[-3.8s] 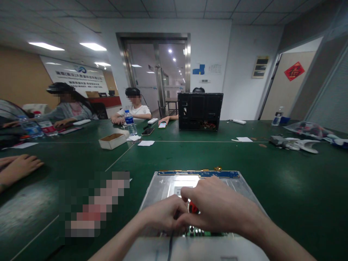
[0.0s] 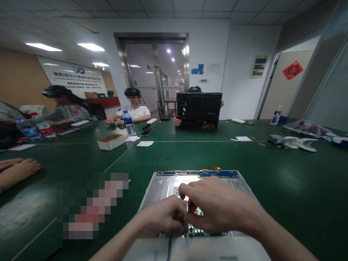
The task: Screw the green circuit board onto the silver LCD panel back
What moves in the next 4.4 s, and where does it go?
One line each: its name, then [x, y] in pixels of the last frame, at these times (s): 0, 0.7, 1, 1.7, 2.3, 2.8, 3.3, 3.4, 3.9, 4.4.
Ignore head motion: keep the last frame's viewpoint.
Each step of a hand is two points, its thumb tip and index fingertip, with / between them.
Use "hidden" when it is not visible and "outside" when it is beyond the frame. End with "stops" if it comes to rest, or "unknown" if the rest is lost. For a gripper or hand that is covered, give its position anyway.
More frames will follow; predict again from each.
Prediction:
right hand: [189, 217]/[188, 205] [189, 222]/[188, 210] [185, 204]/[189, 202] [184, 213]/[189, 203] [186, 220]/[186, 202] [188, 214]/[185, 204] [184, 206]/[187, 199] [186, 209]/[185, 201] [183, 208]/[186, 202] [181, 215]/[185, 205]

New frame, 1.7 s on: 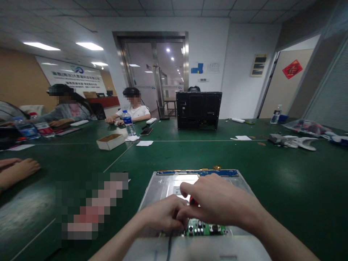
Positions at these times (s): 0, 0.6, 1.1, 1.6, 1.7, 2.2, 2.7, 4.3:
right hand: [184, 212]/[189, 202] [186, 219]/[186, 201] [188, 213]/[185, 203] [184, 205]/[187, 199] [186, 209]/[185, 200] [183, 207]/[186, 202] [181, 215]/[185, 204] [183, 215]/[189, 209]

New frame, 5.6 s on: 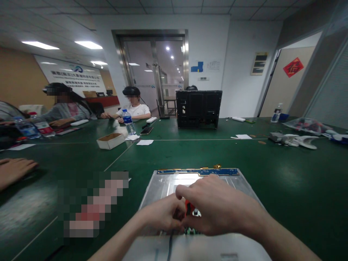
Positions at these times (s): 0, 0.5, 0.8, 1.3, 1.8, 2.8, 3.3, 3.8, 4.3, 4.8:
orange-handled screwdriver: [189, 207] [190, 206] [188, 209] [189, 210] [190, 207] [188, 205] [188, 203] [188, 203] [187, 203] [192, 195]
right hand: [184, 221]/[186, 207] [182, 218]/[187, 207] [185, 223]/[186, 208] [183, 223]/[184, 210] [184, 216]/[186, 207] [186, 212]/[186, 205] [185, 207]/[186, 203] [185, 210]/[186, 205] [184, 209]/[186, 203] [188, 202]/[190, 196]

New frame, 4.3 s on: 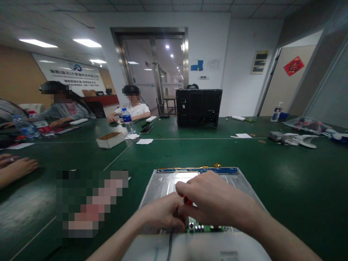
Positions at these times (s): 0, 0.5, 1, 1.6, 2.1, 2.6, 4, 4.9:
orange-handled screwdriver: [187, 202] [192, 193] [209, 158] [228, 169] [227, 170] [228, 170] [227, 171] [233, 165]
small metal screw: hidden hidden hidden hidden [186, 171] [212, 178] hidden hidden
left hand: [180, 231]/[180, 231] [181, 234]/[185, 231] [181, 188]/[182, 184] [186, 187]/[186, 189] [187, 171]/[184, 175] [214, 184]/[212, 189] [218, 199]/[217, 201] [216, 201]/[217, 203]
right hand: [183, 208]/[186, 202] [187, 201]/[190, 195] [207, 162]/[210, 159] [228, 167]/[232, 171] [227, 168]/[231, 171] [226, 168]/[231, 171] [224, 171]/[230, 172] [238, 159]/[238, 163]

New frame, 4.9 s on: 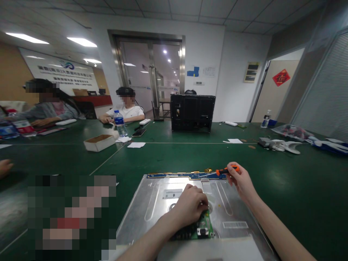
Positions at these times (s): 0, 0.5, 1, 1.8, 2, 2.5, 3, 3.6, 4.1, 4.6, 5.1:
orange-handled screwdriver: [223, 171] [219, 166] [221, 167] [218, 178] [217, 178] [215, 179] [215, 181] [215, 180] stops
right hand: [227, 165]/[228, 169] [215, 158]/[219, 160] [217, 163]/[226, 158] [213, 180]/[218, 168] [212, 180]/[217, 169] [211, 182]/[215, 169] [211, 183]/[216, 170] [209, 183]/[215, 170] [209, 184]/[211, 169] [210, 184]/[212, 168] [211, 185]/[209, 169]

